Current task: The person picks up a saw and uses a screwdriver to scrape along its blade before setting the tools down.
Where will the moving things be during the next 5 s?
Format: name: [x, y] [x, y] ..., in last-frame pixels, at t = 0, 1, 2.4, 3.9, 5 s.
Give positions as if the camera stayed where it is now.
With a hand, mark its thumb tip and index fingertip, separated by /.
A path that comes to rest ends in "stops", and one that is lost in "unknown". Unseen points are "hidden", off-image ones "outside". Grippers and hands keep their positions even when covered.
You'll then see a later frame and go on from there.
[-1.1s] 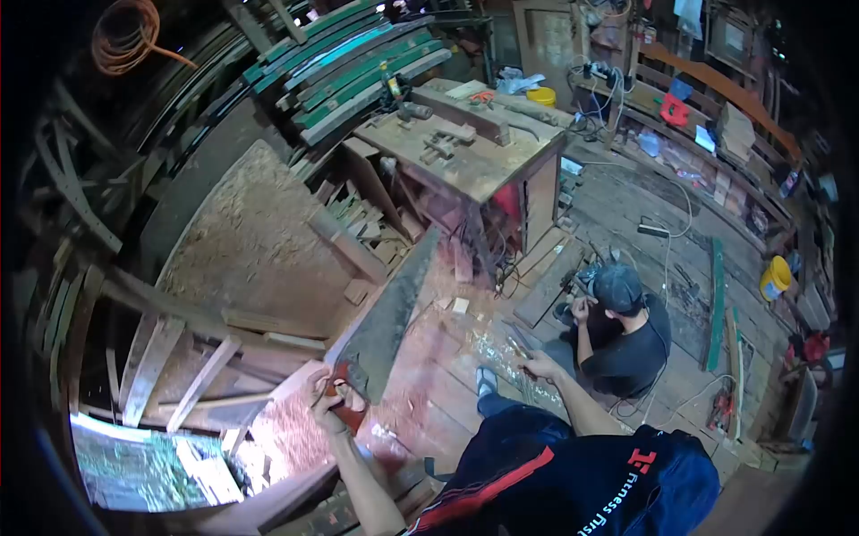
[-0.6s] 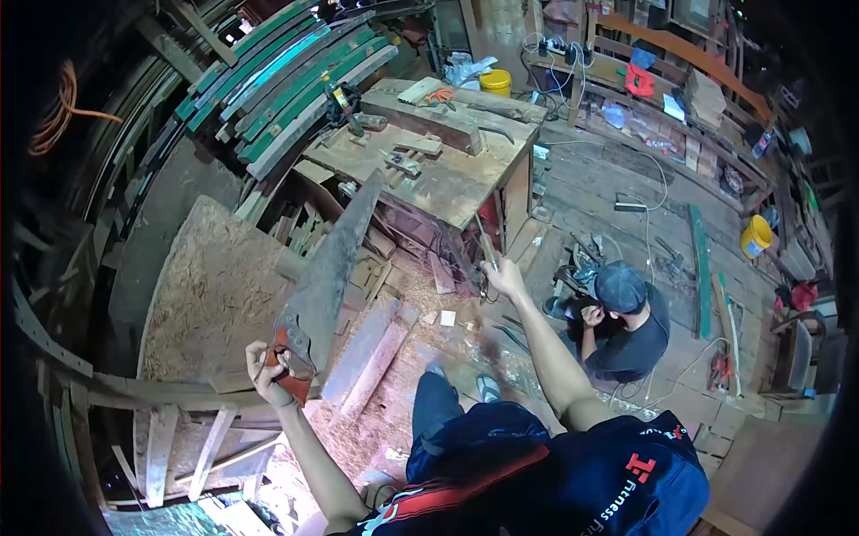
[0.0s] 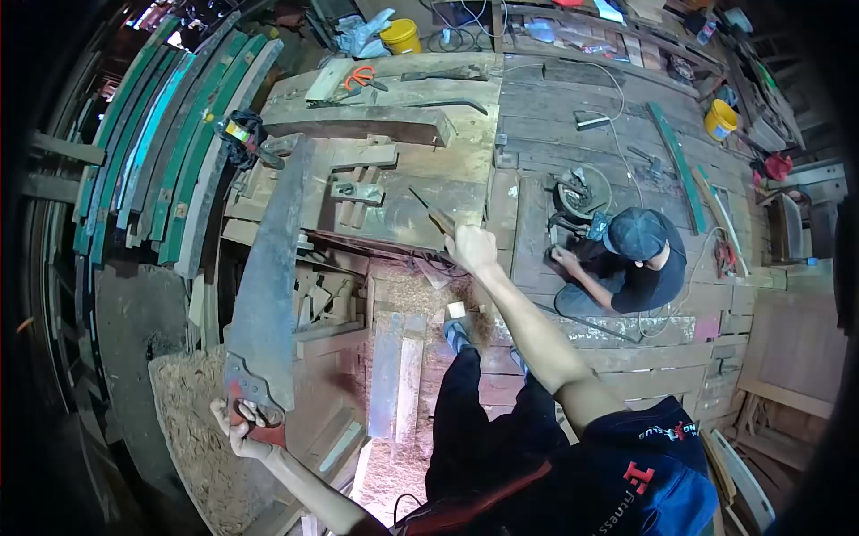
hand saw with red handle: [268, 288] [280, 180] [367, 64] [372, 117] [377, 113]
wooden-handled screwdriver: [436, 216] [422, 191] stops
left hand: [243, 428]/[222, 398] [215, 279]/[213, 257] [292, 62]/[305, 50] [306, 123]/[308, 127] [305, 101]/[293, 118]
right hand: [448, 239]/[463, 236] [437, 234]/[453, 211] [431, 212]/[447, 204] stops

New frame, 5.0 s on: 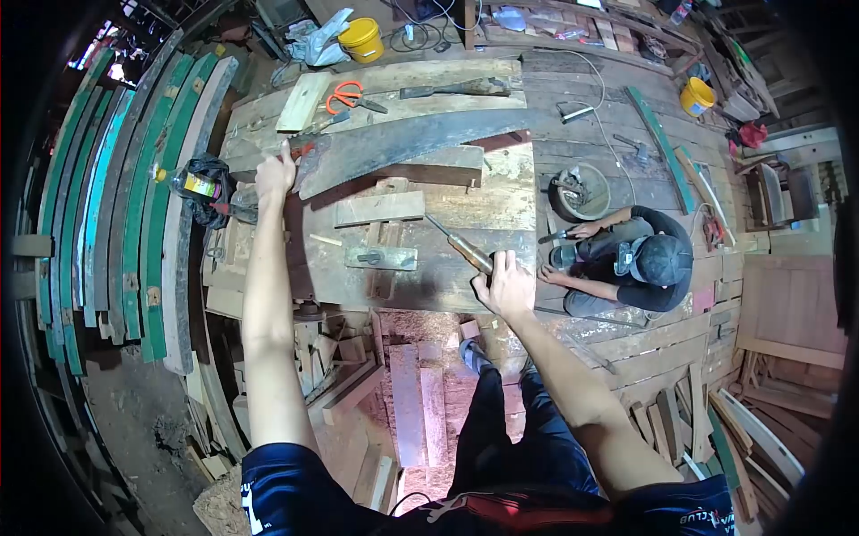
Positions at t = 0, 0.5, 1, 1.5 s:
left hand: [287, 142]/[272, 163] [334, 283]/[338, 275] [442, 363]/[441, 361] [469, 381]/[465, 375]
right hand: [479, 278]/[499, 261] [481, 276]/[501, 263] [495, 273]/[502, 253] [503, 280]/[515, 255]

